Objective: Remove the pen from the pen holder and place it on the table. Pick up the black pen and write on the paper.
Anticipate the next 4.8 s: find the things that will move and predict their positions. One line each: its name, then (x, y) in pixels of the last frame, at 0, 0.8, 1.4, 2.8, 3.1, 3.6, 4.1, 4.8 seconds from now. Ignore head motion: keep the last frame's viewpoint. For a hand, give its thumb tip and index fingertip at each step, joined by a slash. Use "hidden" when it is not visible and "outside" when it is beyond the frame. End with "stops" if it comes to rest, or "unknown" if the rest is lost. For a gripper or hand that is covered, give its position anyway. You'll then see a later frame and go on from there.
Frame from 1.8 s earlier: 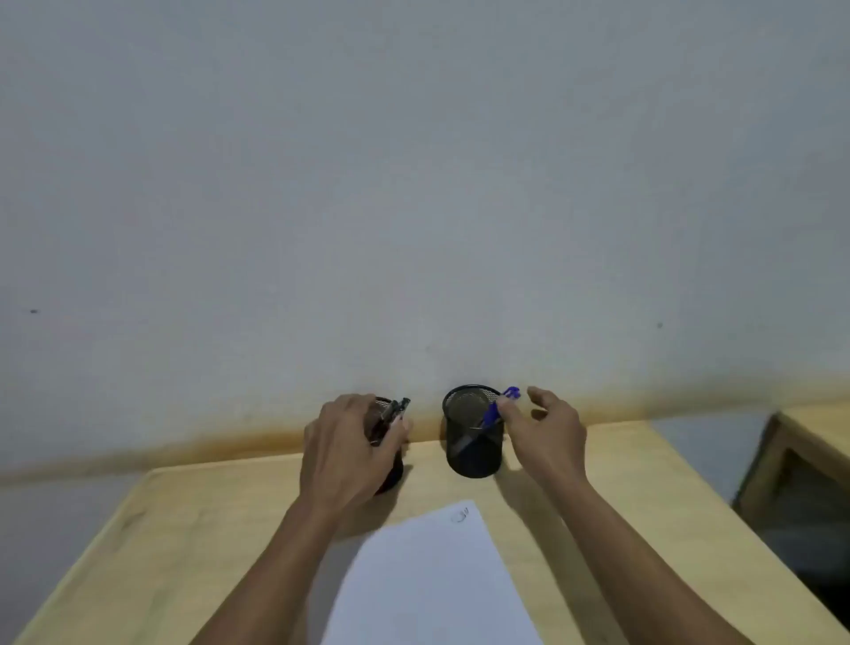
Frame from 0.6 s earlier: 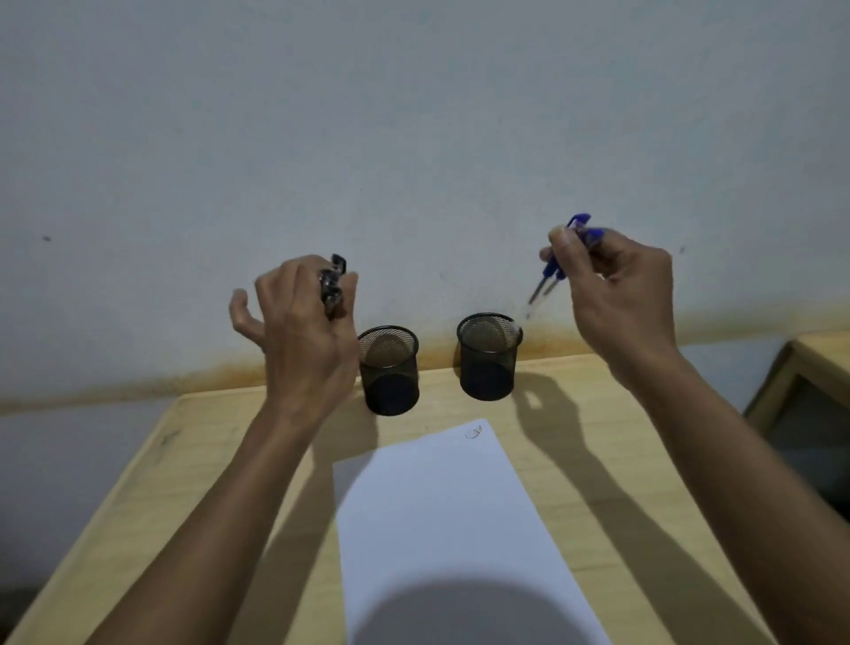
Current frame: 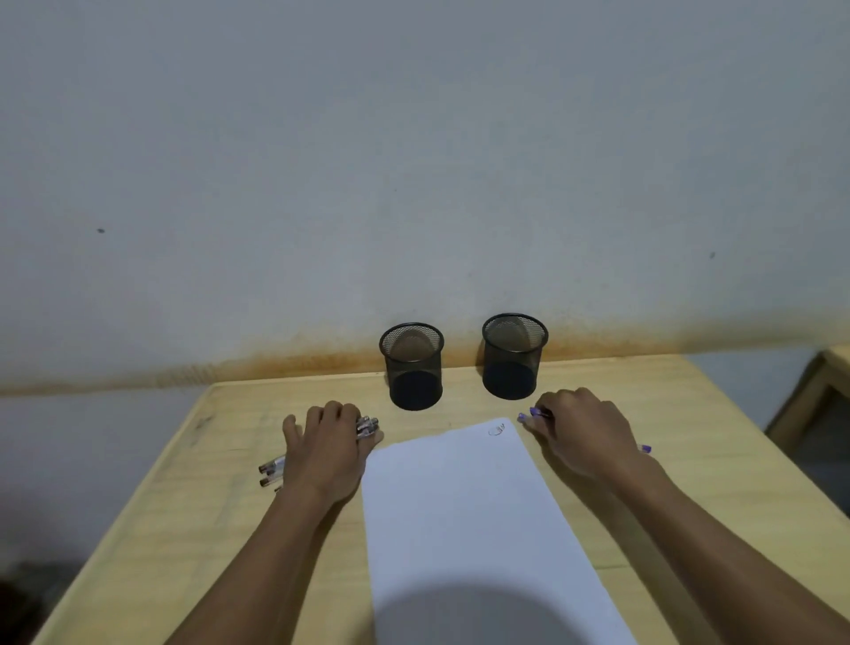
black gel pen: (327, 459) (330, 462) (314, 467) (550, 478) (626, 388) (537, 448) (490, 461) (418, 438)
clear pen cap with black clip: hidden (365, 438) hidden (462, 506) (300, 514) (303, 483) (296, 491) (296, 491)
left hand: (375, 426)/(358, 419) (350, 535)/(333, 515) (345, 537)/(333, 524) (479, 503)/(477, 507) (292, 534)/(275, 561) (294, 495)/(295, 496) (387, 534)/(375, 494) (372, 528)/(364, 490)
right hand: (530, 410)/(545, 417) (446, 452)/(442, 428) (334, 451)/(343, 447) (513, 470)/(512, 482) (593, 375)/(593, 387) (513, 437)/(509, 448) (469, 449)/(471, 451) (381, 456)/(387, 447)

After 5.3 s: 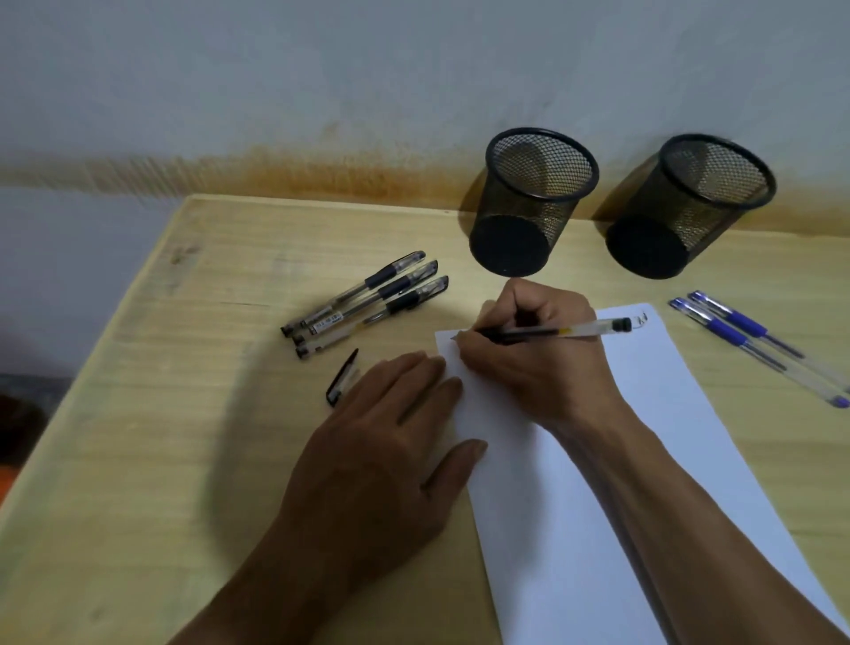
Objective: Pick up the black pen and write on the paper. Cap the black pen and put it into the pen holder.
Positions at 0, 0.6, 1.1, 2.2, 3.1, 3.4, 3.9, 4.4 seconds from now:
black gel pen: (545, 331) (546, 322) (545, 321) (597, 304) (670, 409) (709, 419) (713, 402) (576, 318)
clear pen cap with black clip: (341, 378) (341, 378) (341, 378) hidden (471, 414) (534, 458) (584, 451) hidden
left hand: (470, 444)/(446, 380) (468, 442)/(446, 381) (471, 441)/(446, 381) (402, 382)/(383, 346) (456, 435)/(479, 426) (509, 489)/(570, 483) (603, 488)/(601, 475) (639, 338)/(637, 358)
right hand: (466, 333)/(486, 339) (457, 333)/(487, 338) (463, 332)/(491, 336) (515, 299)/(535, 296) (613, 453)/(623, 435) (682, 479)/(698, 484) (711, 469)/(707, 474) (656, 386)/(674, 316)

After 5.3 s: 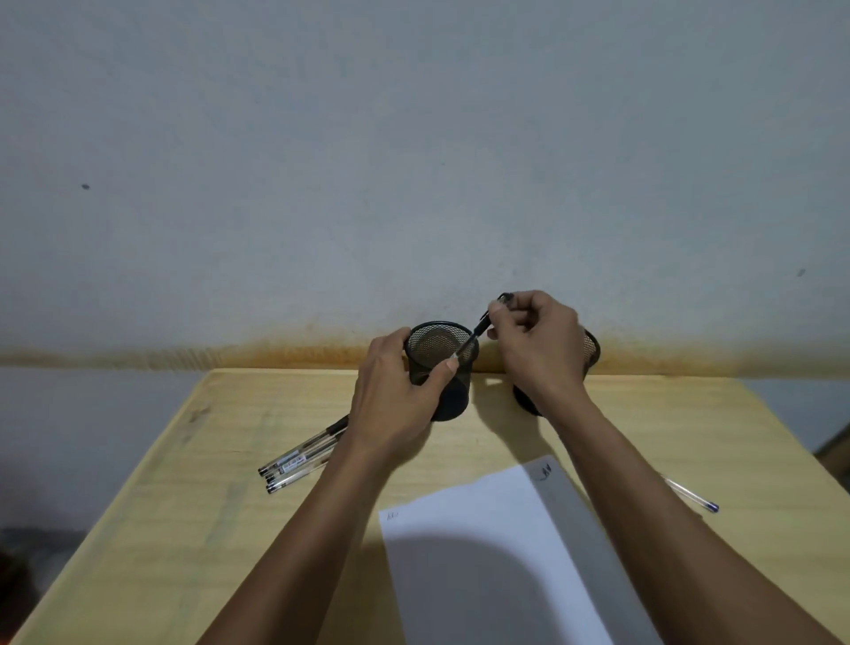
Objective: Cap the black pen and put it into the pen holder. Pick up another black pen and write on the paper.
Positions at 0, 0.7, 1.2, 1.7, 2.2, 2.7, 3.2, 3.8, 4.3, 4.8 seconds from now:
black gel pen: (471, 338) (460, 357) (453, 358) stops
black gel pen: (316, 461) (316, 461) (316, 461) (315, 467) (356, 434) (536, 568) (617, 490) (549, 528) (469, 498) (454, 498)
clear pen cap with black clip: hidden hidden hidden hidden hidden (459, 562) (346, 499) (346, 466) stops
left hand: (451, 359)/(410, 326) (452, 363)/(409, 328) (413, 394)/(374, 348) (348, 542)/(332, 523) (349, 540)/(333, 526) (461, 590)/(468, 567) (343, 526)/(349, 533) (355, 476)/(351, 481) (389, 551)/(376, 517) (391, 545)/(379, 512)
right hand: (497, 300)/(501, 309) (482, 328)/(490, 338) (475, 372)/(475, 372) (341, 444)/(340, 435) (385, 449)/(378, 434) (511, 526)/(500, 557) (575, 460)/(557, 490) (530, 503)/(510, 525) (417, 513)/(422, 496) (411, 506)/(422, 508)

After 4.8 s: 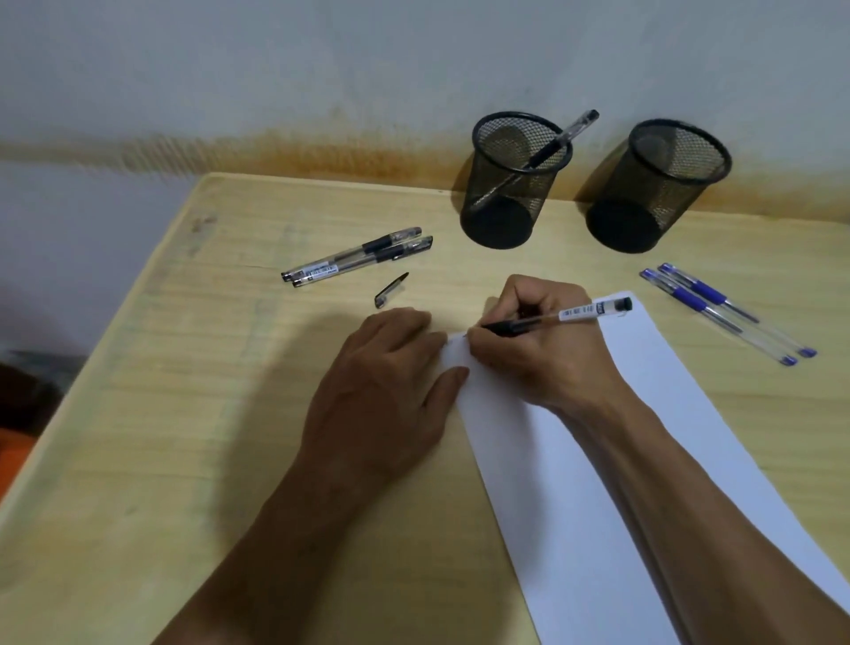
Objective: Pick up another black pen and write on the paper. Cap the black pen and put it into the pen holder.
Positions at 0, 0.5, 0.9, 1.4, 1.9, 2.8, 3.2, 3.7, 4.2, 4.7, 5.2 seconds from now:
black gel pen: (550, 318) (551, 317) (551, 320) (556, 319) (559, 320) (607, 304) (703, 357) (849, 328) (806, 351) (588, 339) (684, 218)
clear pen cap with black clip: (390, 290) (390, 290) (390, 290) (390, 290) (390, 290) (396, 288) (426, 291) (594, 364) (647, 393) hidden hidden
left hand: (455, 369)/(435, 338) (453, 369)/(435, 337) (454, 369)/(436, 337) (454, 368)/(435, 336) (454, 368)/(435, 335) (396, 294)/(385, 314) (399, 296)/(408, 324) (554, 377)/(594, 372) (628, 393)/(662, 422) (591, 348)/(614, 342) (571, 240)/(541, 204)
right hand: (475, 333)/(489, 334) (474, 338)/(496, 341) (476, 336)/(498, 340) (479, 337)/(501, 341) (481, 335)/(502, 340) (514, 303)/(525, 297) (618, 349)/(629, 332) (754, 333)/(740, 333) (725, 353)/(730, 354) (640, 362)/(651, 329) (708, 185)/(745, 186)

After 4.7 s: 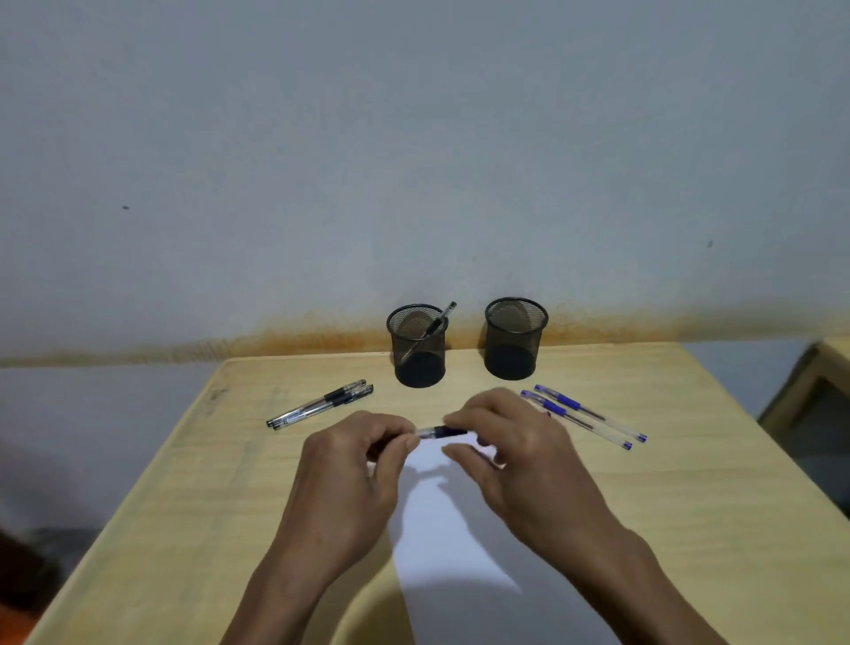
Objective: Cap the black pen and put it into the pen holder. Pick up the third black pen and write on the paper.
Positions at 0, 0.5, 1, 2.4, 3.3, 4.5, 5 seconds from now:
black gel pen: (414, 435) (475, 363) (441, 320) (429, 335) stops
black gel pen: (323, 407) (323, 407) (323, 407) (323, 407) (420, 371) (498, 429) (499, 443)
clear pen cap with black clip: hidden hidden hidden (355, 390) (387, 410) (354, 423) (343, 422)
left hand: (408, 438)/(418, 433) (415, 381)/(399, 364) (424, 334)/(392, 311) (359, 440)/(336, 414) (337, 449)/(329, 429) (343, 422)/(348, 435) (388, 466)/(380, 444)
right hand: (450, 446)/(448, 425) (483, 345)/(494, 345) (456, 295)/(463, 313) (370, 378)/(370, 373) (404, 394)/(399, 387) (456, 445)/(469, 439) (448, 451)/(452, 442)

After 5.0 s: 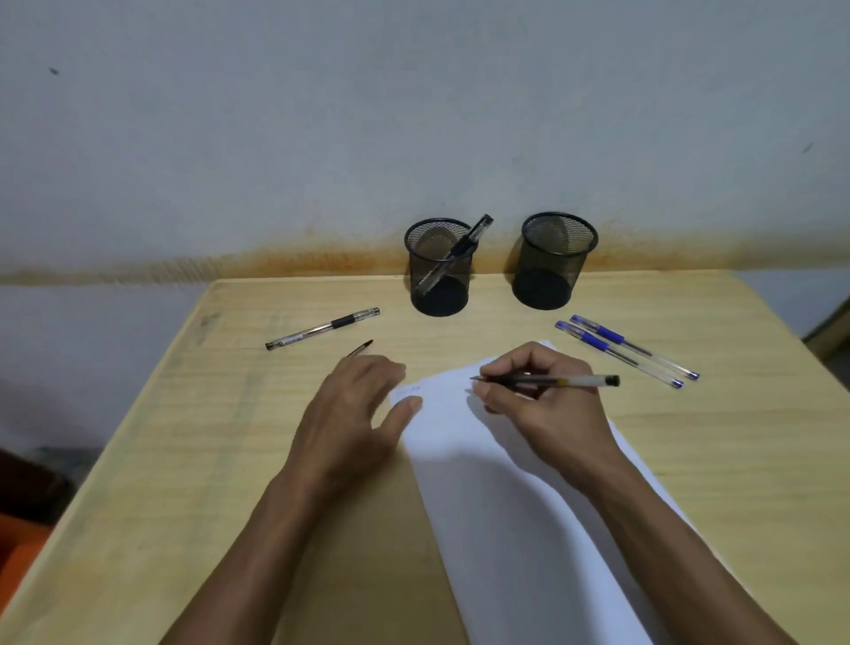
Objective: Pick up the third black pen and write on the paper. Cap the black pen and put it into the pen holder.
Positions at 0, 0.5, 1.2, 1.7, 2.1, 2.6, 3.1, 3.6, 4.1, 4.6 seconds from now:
black gel pen: (546, 380) (481, 363) (479, 358) (481, 361) (484, 360) (484, 360) (489, 359) (491, 358) (508, 353) (520, 359)
left hand: (412, 402)/(401, 378) (416, 413)/(404, 389) (418, 411)/(405, 382) (418, 411)/(405, 383) (417, 410)/(403, 383) (418, 408)/(404, 382) (417, 408)/(404, 383) (418, 408)/(404, 380) (395, 382)/(384, 364) (358, 359)/(360, 367)
right hand: (483, 387)/(489, 378) (440, 380)/(447, 379) (436, 376)/(451, 378) (438, 380)/(454, 381) (440, 381)/(458, 381) (442, 378)/(458, 379) (446, 378)/(462, 380) (449, 376)/(463, 379) (461, 367)/(464, 366) (455, 359)/(464, 355)

